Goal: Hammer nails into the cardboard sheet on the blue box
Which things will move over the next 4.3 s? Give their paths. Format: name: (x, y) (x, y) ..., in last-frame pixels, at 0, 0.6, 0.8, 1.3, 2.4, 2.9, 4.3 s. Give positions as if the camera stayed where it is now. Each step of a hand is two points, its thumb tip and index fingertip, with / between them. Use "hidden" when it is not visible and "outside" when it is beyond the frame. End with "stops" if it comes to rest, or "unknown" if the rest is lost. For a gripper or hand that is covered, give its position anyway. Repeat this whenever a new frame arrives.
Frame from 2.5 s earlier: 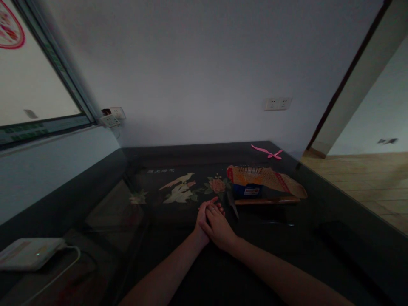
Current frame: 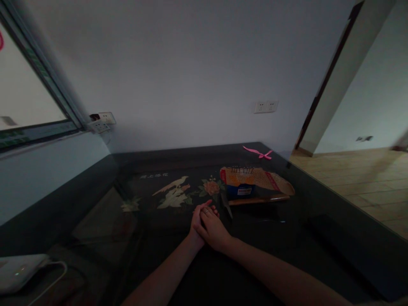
left hand: (206, 205)/(210, 200) (205, 205)/(210, 201) (206, 205)/(210, 201) (206, 205)/(210, 201) (206, 205)/(209, 202) (206, 205)/(210, 202) (217, 201)/(213, 196)
right hand: (195, 225)/(193, 214) (195, 225)/(194, 214) (195, 225)/(193, 213) (195, 225)/(192, 213) (195, 225)/(192, 213) (195, 225)/(192, 214) (254, 203)/(249, 200)

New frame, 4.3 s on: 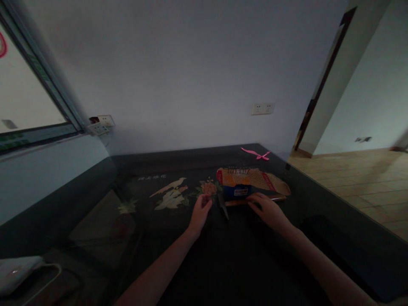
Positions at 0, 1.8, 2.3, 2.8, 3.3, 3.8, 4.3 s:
brown cardboard sheet with red stripes: (251, 179) (153, 189) (151, 191) (163, 192) (174, 197) (187, 203) (198, 208)
blue box with white label: (238, 191) (150, 207) (150, 206) (157, 210) (166, 215) (178, 221) (182, 222)
hammer with wooden handle: (242, 203) (239, 203) (222, 214) (214, 208) (214, 206) (235, 231) (235, 231)
left hand: (213, 201)/(210, 196) (145, 209)/(136, 197) (146, 208)/(139, 197) (152, 210)/(145, 197) (160, 218)/(156, 202) (169, 226)/(166, 206) unknown
right hand: (250, 203)/(246, 200) (251, 203)/(249, 202) (236, 217)/(238, 214) (222, 210)/(223, 207) (216, 202)/(216, 198) (223, 204)/(220, 197) (220, 191)/(216, 191)

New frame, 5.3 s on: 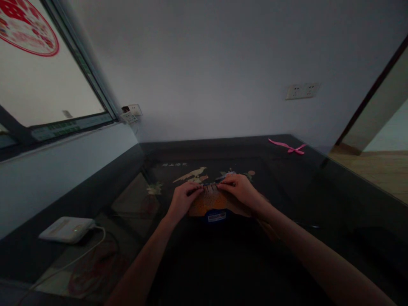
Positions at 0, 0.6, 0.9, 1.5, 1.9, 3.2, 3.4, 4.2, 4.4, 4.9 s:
bunch of metal nails: (210, 188) (210, 188) (211, 190) (204, 196) hidden (151, 207) (149, 219) stops
left hand: (202, 189)/(203, 191) (204, 191)/(206, 192) (204, 191)/(206, 192) (201, 186)/(203, 190) (171, 188)/(173, 188) (154, 203)/(159, 202) (156, 203)/(159, 202) (161, 203)/(165, 200) (160, 202)/(165, 199) (195, 191)/(199, 186)
right hand: (219, 185)/(219, 190) (219, 185)/(219, 190) (220, 181)/(219, 185) (201, 206)/(201, 211) (202, 206)/(202, 212) (158, 210)/(161, 206) (162, 210)/(165, 207) (158, 229)/(156, 223) (157, 241)/(155, 234) (225, 187)/(221, 188)

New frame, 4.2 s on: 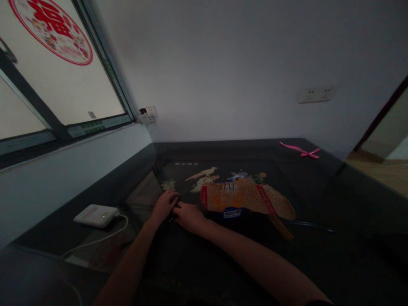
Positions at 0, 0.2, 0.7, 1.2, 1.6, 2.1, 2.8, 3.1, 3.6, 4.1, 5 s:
left hand: (177, 198)/(180, 195) (177, 197)/(181, 195) (213, 187)/(216, 183) (226, 189)/(225, 189) (225, 189)/(225, 190) (217, 179)/(216, 181) (169, 206)/(169, 208) (168, 206)/(169, 206) (162, 203)/(164, 203) (167, 206)/(169, 204) (164, 207)/(172, 204)
right hand: (176, 220)/(175, 215) (177, 230)/(175, 224) (242, 184)/(238, 185) (230, 188)/(229, 190) (230, 179)/(231, 183) (226, 190)/(231, 196) (219, 197)/(221, 202) (185, 230)/(184, 231) (170, 202)/(171, 203) (182, 198)/(180, 199) (183, 201)/(178, 203)

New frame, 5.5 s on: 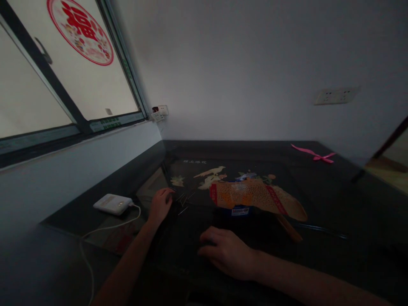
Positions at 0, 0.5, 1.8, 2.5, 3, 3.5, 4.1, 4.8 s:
brown cardboard sheet with red stripes: (253, 195) (253, 195) (253, 195) (253, 195) (253, 195) (260, 194) (192, 163) (190, 163)
blue box with white label: (240, 211) (240, 211) (240, 211) (240, 211) (240, 211) (241, 211) (185, 181) (184, 179)
hammer with wooden handle: (287, 226) (287, 226) (287, 226) (287, 226) (287, 226) (277, 217) (254, 192) (215, 186)
left hand: (171, 198)/(176, 193) (176, 190)/(182, 185) (177, 195)/(181, 195) (176, 196)/(181, 197) (220, 184)/(221, 174) (246, 213)/(249, 182) (189, 176)/(188, 159) (186, 176)/(187, 159)
right hand: (210, 254)/(199, 254) (287, 253)/(273, 251) (294, 254)/(282, 251) (294, 255)/(282, 252) (295, 236)/(289, 222) (270, 209)/(267, 197) (257, 200)/(250, 192) (215, 188)/(212, 183)

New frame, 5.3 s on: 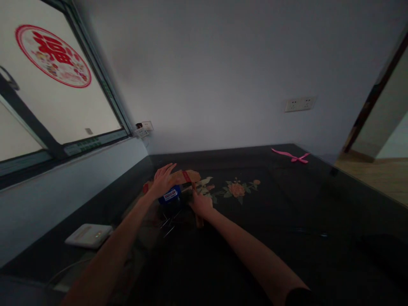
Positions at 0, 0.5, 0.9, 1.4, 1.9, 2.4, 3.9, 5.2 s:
left hand: (179, 178)/(176, 165) (251, 250)/(246, 256) (243, 229)/(239, 241) stops
right hand: (190, 204)/(194, 191) (244, 230)/(250, 235) (242, 234)/(245, 236) (239, 233)/(244, 237) (239, 233)/(242, 238) (240, 233)/(243, 237) (240, 231)/(241, 238) (239, 232)/(240, 239)

